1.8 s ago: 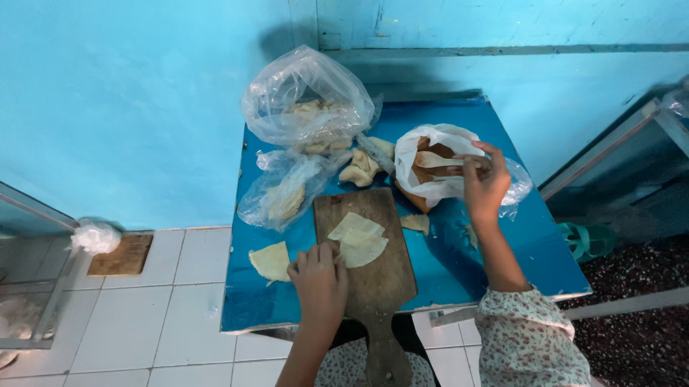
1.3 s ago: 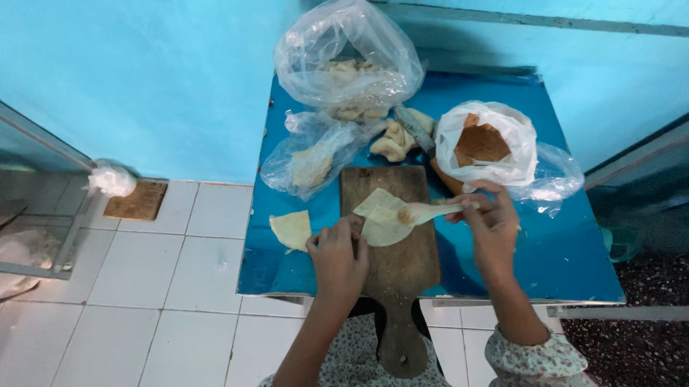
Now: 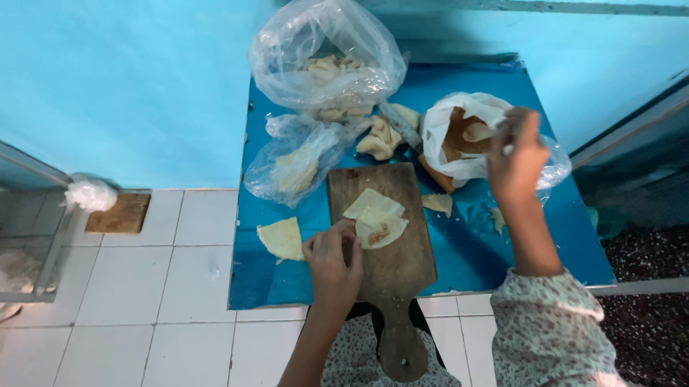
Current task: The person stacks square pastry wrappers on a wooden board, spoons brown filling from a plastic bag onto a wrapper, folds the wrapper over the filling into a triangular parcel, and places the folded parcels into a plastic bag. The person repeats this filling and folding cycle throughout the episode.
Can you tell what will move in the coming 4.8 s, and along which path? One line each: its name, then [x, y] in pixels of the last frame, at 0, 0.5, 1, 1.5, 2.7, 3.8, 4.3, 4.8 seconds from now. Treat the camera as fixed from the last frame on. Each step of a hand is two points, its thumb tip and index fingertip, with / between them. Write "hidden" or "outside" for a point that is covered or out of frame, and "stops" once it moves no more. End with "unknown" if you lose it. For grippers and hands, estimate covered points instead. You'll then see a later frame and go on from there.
pale plastic spoon: [488, 132] [466, 131] [463, 181] [406, 219] [467, 147] stops
wedge-shaped pastry wrapper: [380, 230] [376, 229] [377, 230] [376, 230] [376, 231] [374, 251] [372, 252] [378, 253]
left hand: [360, 239]/[353, 224] [355, 238]/[349, 221] [356, 241]/[348, 223] [354, 243]/[346, 229] [352, 240]/[346, 222] [351, 262]/[344, 239] [351, 263]/[344, 240] [354, 263]/[348, 244]
right hand: [503, 115]/[511, 104] [489, 110]/[498, 102] [504, 171]/[516, 167] [441, 218]/[448, 211] [449, 202]/[461, 181] [404, 259]/[392, 232] [399, 269]/[386, 244] [411, 259]/[427, 227]

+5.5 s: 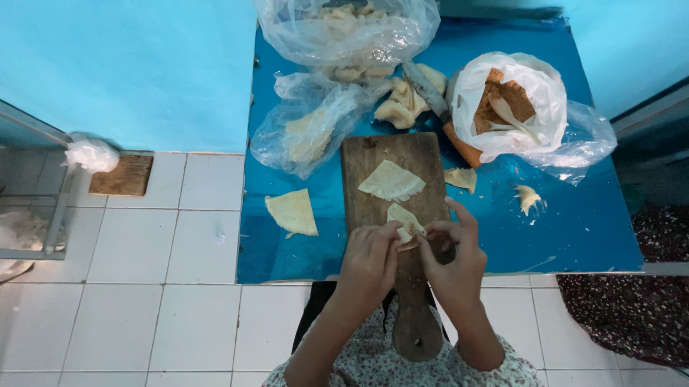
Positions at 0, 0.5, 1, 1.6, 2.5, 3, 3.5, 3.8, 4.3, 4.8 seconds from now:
left hand: [396, 245]/[398, 224] [397, 245]/[398, 222] [390, 243]/[383, 220] [398, 255]/[401, 229] [393, 250]/[394, 229] [388, 257]/[399, 227] [387, 255]/[403, 225] [386, 251]/[399, 227] [393, 251]/[397, 237] [386, 245]/[393, 234]
right hand: [419, 238]/[451, 200] [420, 236]/[448, 215] [404, 242]/[420, 227] [410, 252]/[434, 219] [410, 252]/[424, 222] [414, 249]/[413, 220] [408, 253]/[417, 209] [410, 244]/[410, 228] [403, 238]/[416, 177] [407, 246]/[404, 206]

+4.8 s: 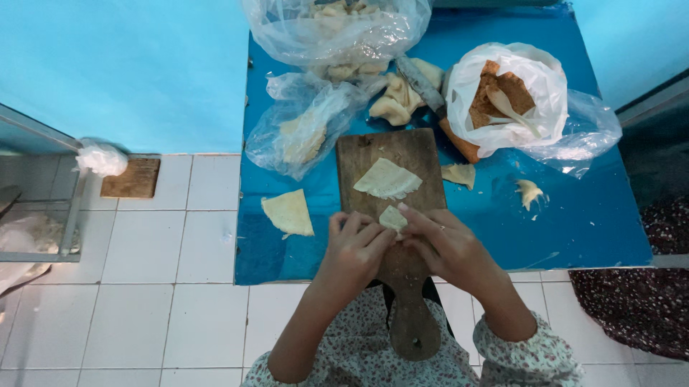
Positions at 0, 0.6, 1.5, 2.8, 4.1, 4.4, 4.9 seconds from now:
pale plastic spoon: [508, 109] [508, 109] [508, 109] [508, 109] [508, 109] [489, 107] [481, 100]
left hand: [385, 244]/[392, 233] [389, 236]/[391, 233] [388, 232]/[389, 224] [382, 213]/[390, 204] [385, 9]/outside [383, 4]/outside [343, 198]/[331, 174]
right hand: [407, 245]/[402, 205] [406, 230]/[415, 159] [406, 228]/[407, 194] [405, 206]/[414, 158] [499, 142]/[525, 117] [492, 104]/[516, 77] [490, 91]/[508, 63]

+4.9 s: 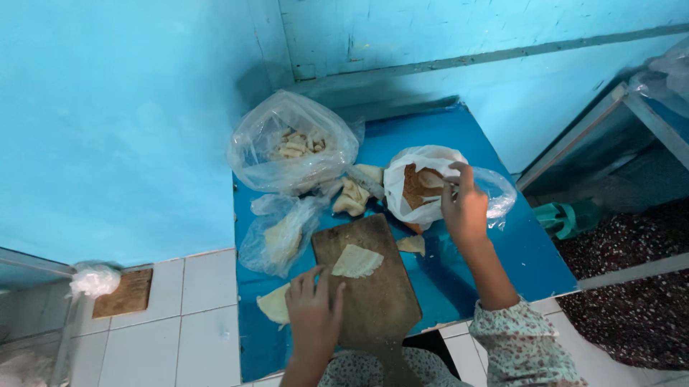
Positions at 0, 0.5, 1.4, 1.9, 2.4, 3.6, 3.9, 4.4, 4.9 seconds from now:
pale plastic spoon: [439, 181] [438, 191] [374, 252] [374, 258] [411, 189] stops
wedge-shaped pastry wrapper: [356, 261] [356, 261] [349, 257] [344, 252] [342, 250] [331, 252] [332, 257] [334, 267] [329, 265]
left hand: [344, 285]/[330, 265] [349, 278]/[332, 270] [343, 266]/[329, 249] [339, 265]/[324, 247] [344, 266]/[333, 245] [331, 271]/[323, 249] [333, 274]/[317, 250] [336, 288]/[320, 259] [339, 290]/[322, 261]
right hand: [444, 176]/[451, 156] [447, 179]/[468, 158] [390, 250]/[395, 237] [393, 260]/[392, 254] [437, 213]/[448, 194] [359, 258]/[380, 221] [361, 265]/[385, 224] [366, 278]/[395, 240] [358, 282]/[382, 249]

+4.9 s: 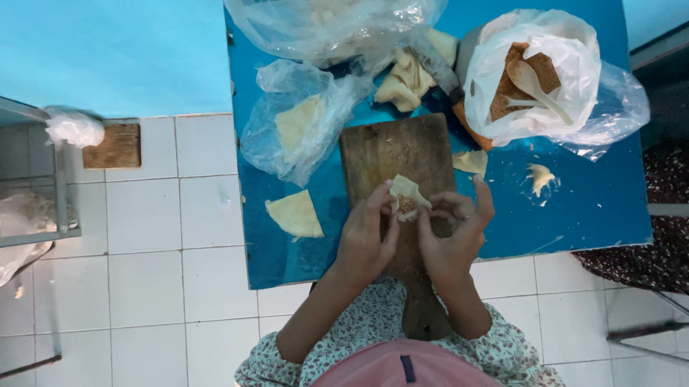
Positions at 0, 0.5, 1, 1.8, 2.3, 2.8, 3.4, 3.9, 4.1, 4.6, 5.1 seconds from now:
wedge-shaped pastry wrapper: [407, 198] [400, 193] [400, 188] [399, 180] [401, 186] [404, 186] [404, 187] [401, 184] [399, 185] [398, 183] [394, 182]
left hand: [396, 216]/[386, 181] [393, 215]/[393, 187] [394, 212]/[400, 185] [390, 212]/[399, 179] [388, 205]/[391, 184] [395, 208]/[406, 181] [392, 217]/[405, 184] [385, 206]/[401, 179] [389, 204]/[395, 182] [391, 209]/[398, 195] [387, 199]/[394, 190]
right hand: [420, 208]/[474, 178] [410, 210]/[446, 185] [408, 211]/[444, 180] [407, 205]/[410, 177] [411, 206]/[428, 174] [413, 203]/[443, 174] [416, 209]/[416, 176] [411, 210]/[415, 183] [411, 203]/[411, 178] [410, 192]/[410, 160] [408, 187]/[405, 152]

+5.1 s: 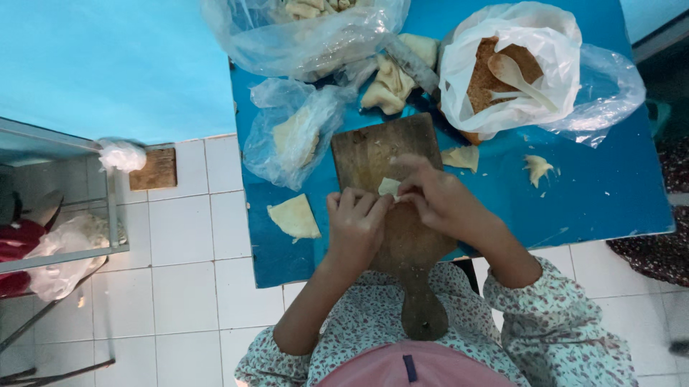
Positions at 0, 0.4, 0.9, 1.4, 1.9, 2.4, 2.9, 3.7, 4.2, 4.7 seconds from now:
wedge-shaped pastry wrapper: [391, 190] [389, 189] [383, 184] [388, 179] [374, 165] [344, 131] hidden hidden hidden hidden
wedge-shaped pastry wrapper: [294, 217] [294, 217] [294, 217] [294, 217] [294, 217] [294, 217] [294, 217] [294, 217] [286, 217] [361, 225]
left hand: [384, 209]/[390, 199] [378, 197]/[382, 191] [375, 201]/[382, 186] [371, 198]/[380, 178] [375, 180]/[361, 147] [331, 117]/[325, 122] [347, 145]/[345, 136] [279, 122]/[255, 111] [283, 226]/[269, 221] [333, 252]/[343, 237]
right hand: [407, 196]/[399, 158] [401, 187]/[400, 157] [398, 189]/[389, 165] [396, 173]/[395, 131] [456, 227]/[497, 191] [495, 250]/[543, 225] [460, 252]/[491, 222] [439, 260]/[452, 238] [362, 261]/[359, 244] [347, 262]/[367, 241]

